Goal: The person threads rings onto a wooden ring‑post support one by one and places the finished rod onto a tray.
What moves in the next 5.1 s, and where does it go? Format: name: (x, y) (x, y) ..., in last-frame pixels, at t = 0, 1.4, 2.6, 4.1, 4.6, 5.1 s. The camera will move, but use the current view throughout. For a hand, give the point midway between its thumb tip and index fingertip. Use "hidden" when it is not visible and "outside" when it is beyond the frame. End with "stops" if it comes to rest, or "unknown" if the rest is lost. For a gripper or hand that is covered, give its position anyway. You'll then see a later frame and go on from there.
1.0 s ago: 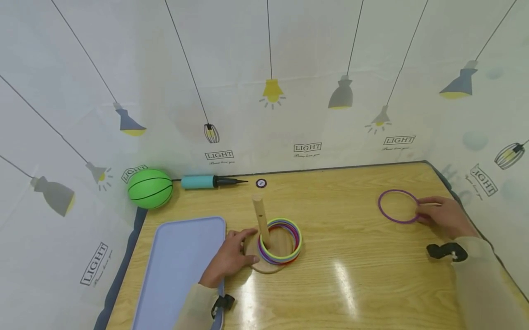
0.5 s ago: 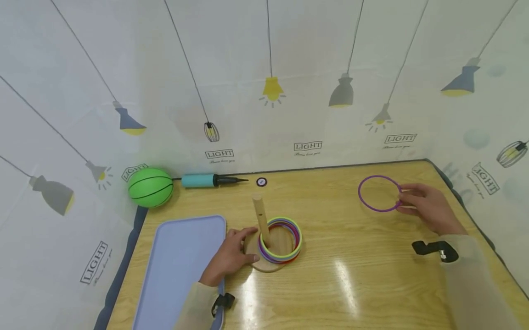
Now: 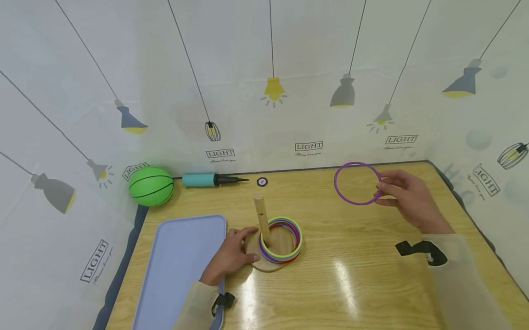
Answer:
purple plastic ring: (358, 183) (274, 210) (280, 238) stops
left hand: (260, 238) (259, 238) (259, 238) (245, 242) (230, 238) (187, 240)
right hand: (372, 180) (292, 199) (296, 224) (290, 224) (278, 220) (266, 213)

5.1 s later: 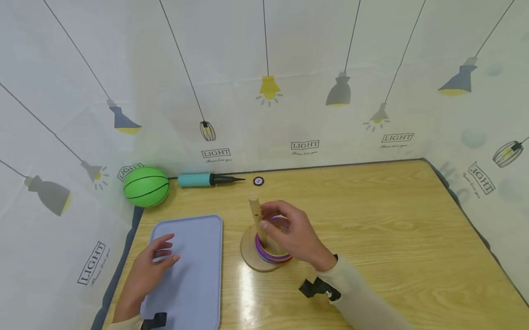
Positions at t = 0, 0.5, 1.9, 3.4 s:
purple plastic ring: (274, 238) (274, 238) (264, 240) (227, 251)
wooden ring post with stacked colored rings: (263, 238) (263, 238) (254, 239) (217, 253)
light blue tray: (179, 273) (179, 273) (185, 273) (221, 271)
left hand: (182, 240) (155, 248) (158, 252) (193, 247)
right hand: (261, 214) (256, 213) (246, 214) (206, 227)

